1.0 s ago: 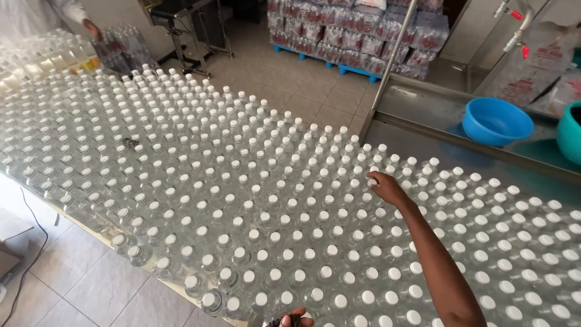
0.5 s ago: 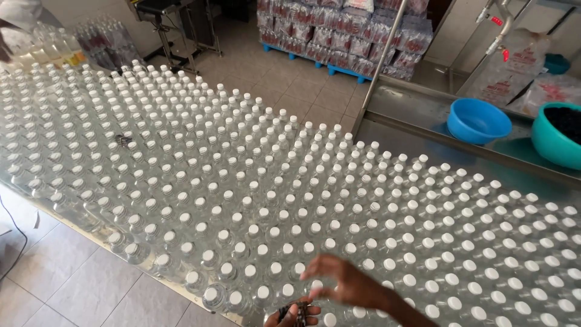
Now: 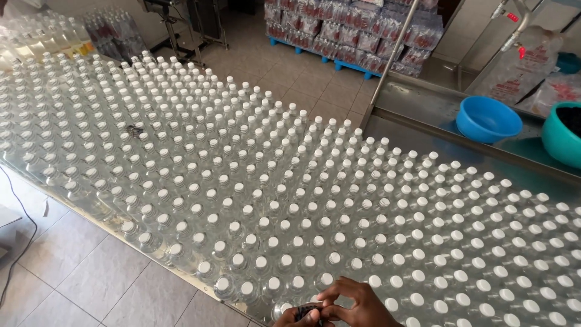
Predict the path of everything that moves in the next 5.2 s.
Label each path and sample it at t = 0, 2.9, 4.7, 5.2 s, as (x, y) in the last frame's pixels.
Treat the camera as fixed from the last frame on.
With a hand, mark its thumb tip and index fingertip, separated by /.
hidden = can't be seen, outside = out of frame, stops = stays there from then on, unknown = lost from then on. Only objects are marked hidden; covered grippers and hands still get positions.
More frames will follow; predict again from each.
bunch of black-printed plastic cap seals: (304, 312) outside hidden hidden
left hand: (317, 310)/(331, 308) outside/(327, 323) unknown
right hand: (320, 313)/(319, 300) (351, 312)/(345, 297) (393, 184)/(387, 178) (387, 193)/(385, 179)

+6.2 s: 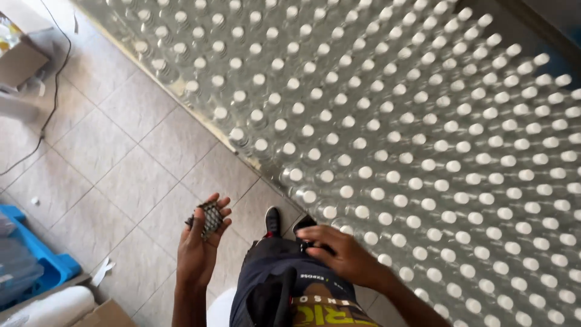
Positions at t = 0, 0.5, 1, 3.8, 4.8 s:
bunch of black-printed plastic cap seals: (208, 219) (204, 238) (255, 221) (331, 196) (355, 205)
left hand: (198, 210)/(218, 196) (195, 230)/(218, 214) (253, 215)/(271, 207) (336, 188)/(344, 185) (366, 206)/(372, 204)
right hand: (310, 248)/(298, 230) (263, 208)/(257, 179) (289, 230)/(290, 221) (468, 75)/(470, 72) (398, 201)/(397, 181)

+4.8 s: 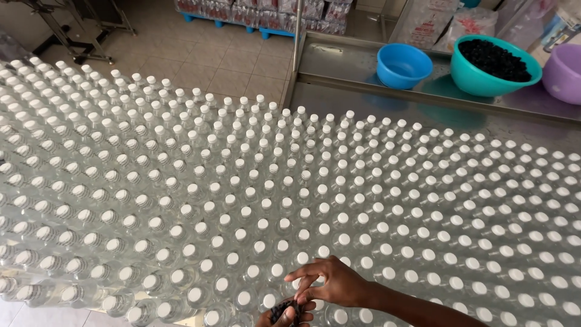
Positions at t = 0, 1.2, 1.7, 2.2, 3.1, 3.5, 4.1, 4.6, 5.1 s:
bunch of black-printed plastic cap seals: (285, 312) hidden hidden (275, 323) outside outside outside outside outside
right hand: (296, 299)/(286, 281) (313, 119)/(314, 113) (312, 123)/(308, 107) (320, 191)/(311, 180) outside outside outside/(241, 326) outside outside

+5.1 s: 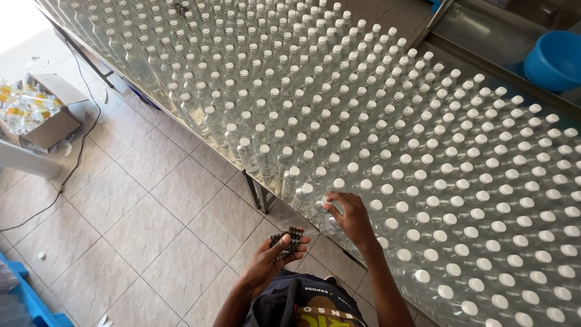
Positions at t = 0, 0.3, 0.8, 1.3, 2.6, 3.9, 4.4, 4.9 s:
bunch of black-printed plastic cap seals: (288, 243) (283, 242) (300, 227) (301, 218) (279, 190) (310, 182) stops
clear printed cap seal: hidden hidden hidden hidden hidden (342, 166) (341, 177) (339, 181)
left hand: (288, 237)/(303, 236) (283, 235)/(298, 234) (300, 221)/(313, 221) (302, 210)/(312, 211) (280, 185)/(294, 185) (314, 175)/(326, 178) stops
right hand: (324, 208)/(327, 201) (325, 209)/(327, 190) (327, 208)/(322, 194) (330, 207)/(324, 193) (321, 202)/(324, 180) (342, 163)/(338, 159) (337, 183)/(342, 175) (338, 188)/(333, 177)

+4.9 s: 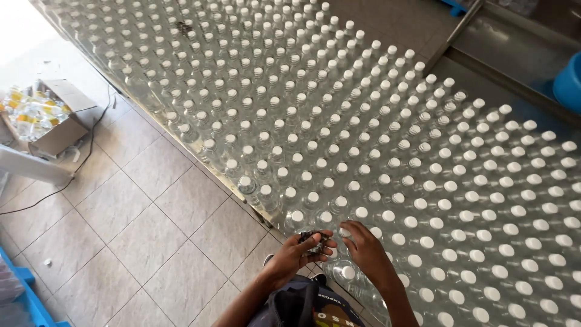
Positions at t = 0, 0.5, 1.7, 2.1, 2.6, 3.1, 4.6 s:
bunch of black-printed plastic cap seals: (313, 243) (319, 244) (321, 247) (310, 246) (313, 245) (310, 242) (271, 243)
left hand: (318, 236)/(332, 235) (324, 237)/(338, 237) (325, 243)/(338, 243) (313, 240)/(326, 238) (316, 239)/(330, 239) (314, 235)/(327, 236) (273, 235)/(290, 236)
right hand: (344, 240)/(339, 226) (342, 239)/(341, 219) (373, 205)/(369, 196) (364, 216)/(364, 207) (360, 220)/(364, 211) (342, 242)/(347, 221) (328, 258)/(323, 248)

